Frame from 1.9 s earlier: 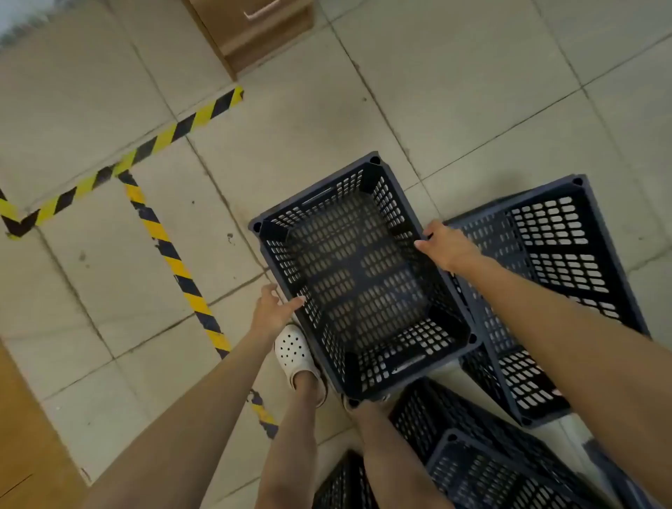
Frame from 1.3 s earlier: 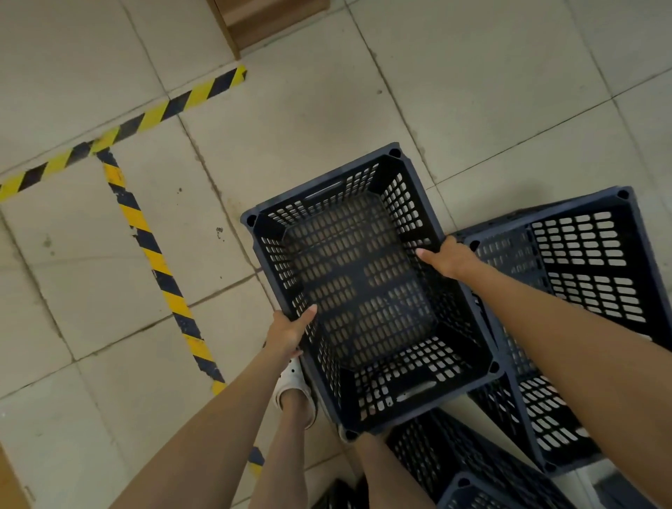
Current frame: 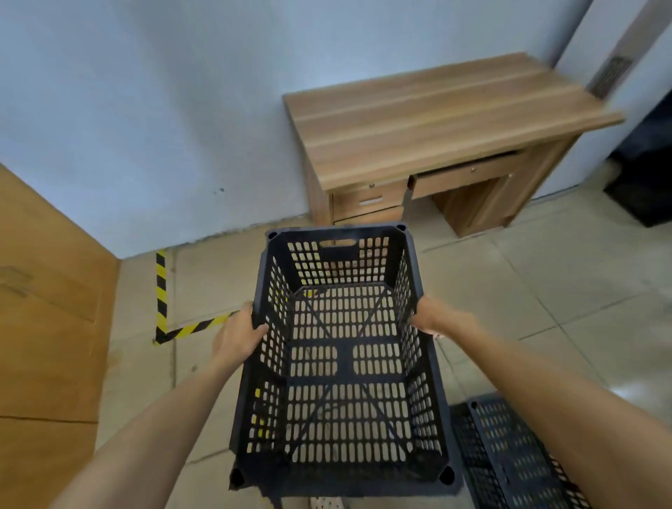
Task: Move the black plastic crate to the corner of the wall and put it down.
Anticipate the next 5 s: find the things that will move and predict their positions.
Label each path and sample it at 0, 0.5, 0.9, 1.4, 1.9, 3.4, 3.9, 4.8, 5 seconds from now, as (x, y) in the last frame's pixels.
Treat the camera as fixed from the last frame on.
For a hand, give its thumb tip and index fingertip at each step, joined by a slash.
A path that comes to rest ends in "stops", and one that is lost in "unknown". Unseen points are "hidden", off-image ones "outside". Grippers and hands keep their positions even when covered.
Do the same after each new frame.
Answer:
black plastic crate: (344, 357) (255, 343) (220, 326) (213, 260) (167, 222) (191, 187) (209, 215) (218, 235) (217, 233)
left hand: (267, 326)/(255, 309) (162, 295)/(157, 274) (130, 292)/(121, 270) (130, 254)/(116, 243) (99, 213)/(89, 212) (152, 189)/(147, 189) (174, 219)/(170, 217) (187, 239)/(182, 240) (189, 235)/(182, 239)
right hand: (407, 319)/(415, 318) (340, 270)/(350, 274) (299, 251)/(307, 263) (268, 207)/(274, 212) (224, 181)/(226, 181) (233, 175)/(239, 177) (242, 205)/(248, 206) (247, 223)/(250, 223) (244, 222)/(250, 222)

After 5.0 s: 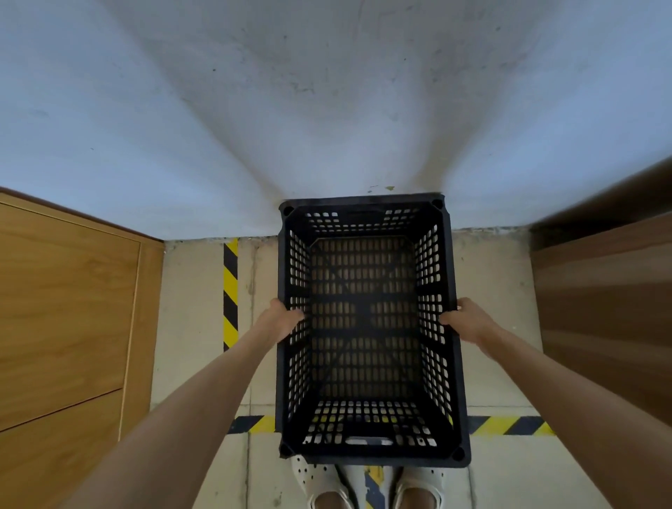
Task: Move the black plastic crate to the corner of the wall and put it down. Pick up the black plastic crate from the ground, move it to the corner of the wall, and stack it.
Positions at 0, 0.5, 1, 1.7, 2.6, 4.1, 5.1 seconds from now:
left hand: (300, 314)/(281, 304) (348, 255)/(353, 225) unknown
right hand: (443, 321)/(451, 308) (460, 246)/(463, 226) unknown

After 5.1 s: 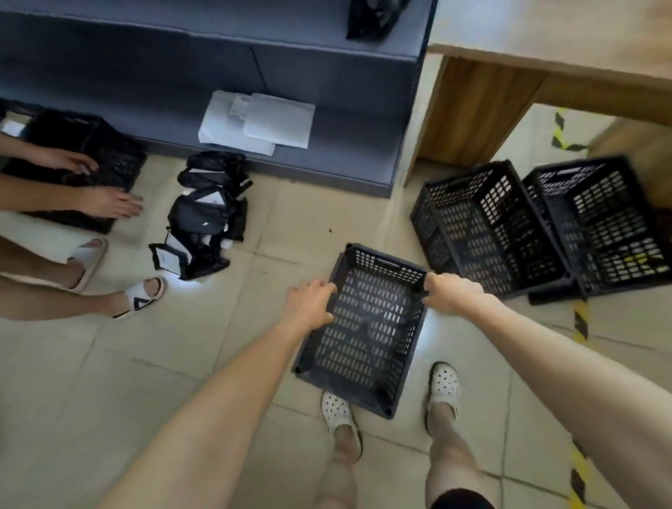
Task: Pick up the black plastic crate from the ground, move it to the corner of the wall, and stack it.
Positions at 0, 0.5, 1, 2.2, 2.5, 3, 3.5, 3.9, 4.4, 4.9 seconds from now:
black plastic crate: (364, 329) (364, 329) (368, 325) (357, 320) (362, 320) (414, 335) (578, 380) outside outside outside
left hand: (332, 316)/(334, 289) (330, 322)/(328, 299) (331, 319)/(322, 298) (313, 290)/(299, 278) (311, 283)/(294, 269) (377, 256)/(354, 239) (650, 286)/(583, 250) outside outside outside
right hand: (424, 298)/(428, 289) (416, 330)/(424, 313) (407, 331)/(424, 327) (417, 313)/(438, 312) (439, 318)/(470, 314) (551, 359)/(565, 366) outside outside outside outside

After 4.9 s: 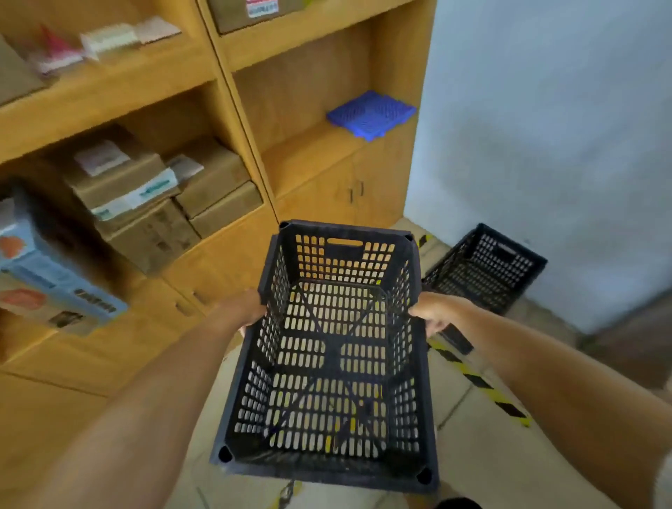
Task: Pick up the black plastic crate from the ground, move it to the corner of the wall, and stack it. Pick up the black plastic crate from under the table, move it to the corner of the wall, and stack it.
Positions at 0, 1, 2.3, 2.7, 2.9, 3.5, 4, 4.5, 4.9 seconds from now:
black plastic crate: (334, 355) (504, 227) (515, 229) (511, 227) stops
left hand: (262, 308)/(253, 307) (453, 192)/(447, 190) (469, 209)/(468, 203) (466, 209)/(466, 203) (466, 210)/(464, 203) (484, 193)/(487, 193) (466, 158)/(471, 158) (408, 174)/(403, 177) (377, 223)/(371, 225)
right hand: (413, 312)/(418, 311) (575, 233)/(577, 244) (567, 246)/(572, 249) (563, 245)/(571, 247) (562, 246)/(568, 248) (551, 208)/(552, 212) (519, 159)/(517, 165) (470, 152)/(468, 159) (429, 185)/(425, 193)

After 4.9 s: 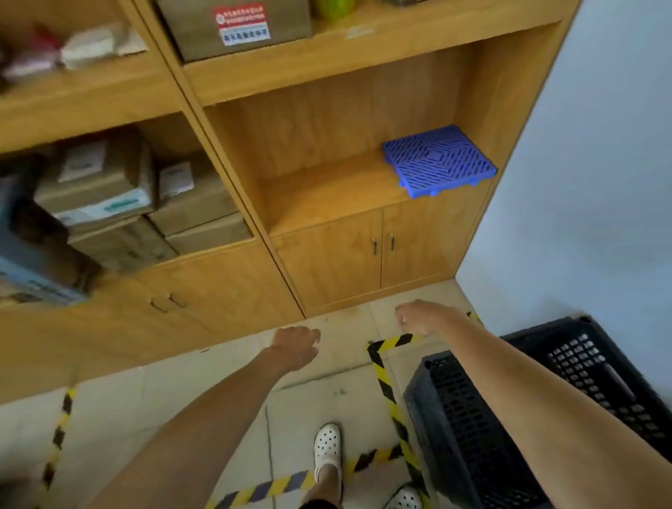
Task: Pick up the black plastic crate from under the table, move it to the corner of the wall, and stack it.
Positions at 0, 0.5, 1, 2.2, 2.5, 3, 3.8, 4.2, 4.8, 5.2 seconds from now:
left hand: (315, 344)/(316, 337) (160, 395)/(163, 388) outside outside outside outside outside outside outside outside
right hand: (408, 324)/(405, 327) (232, 339)/(237, 339) (5, 428)/(20, 422) outside outside outside outside outside outside outside

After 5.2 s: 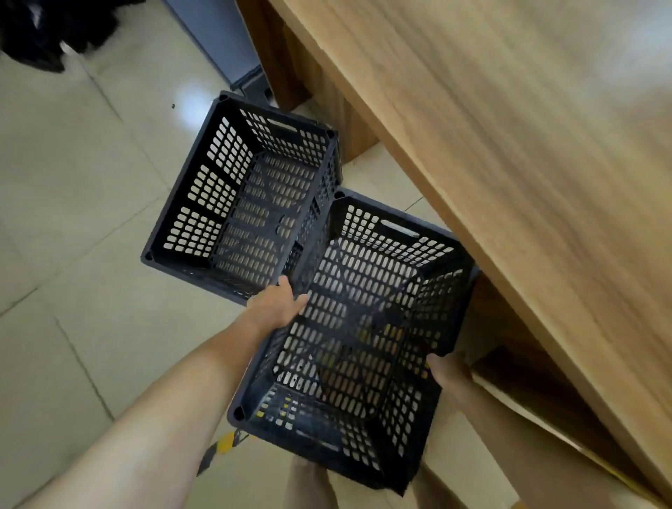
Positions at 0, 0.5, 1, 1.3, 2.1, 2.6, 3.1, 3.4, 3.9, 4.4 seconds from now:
black plastic crate: (355, 338) (349, 399) (321, 489) outside outside outside hidden hidden hidden hidden
left hand: (304, 293)/(281, 283) (269, 382)/(243, 374) outside outside unknown
right hand: (429, 356)/(449, 360) (432, 410)/(453, 404) (398, 493)/(424, 473) outside unknown

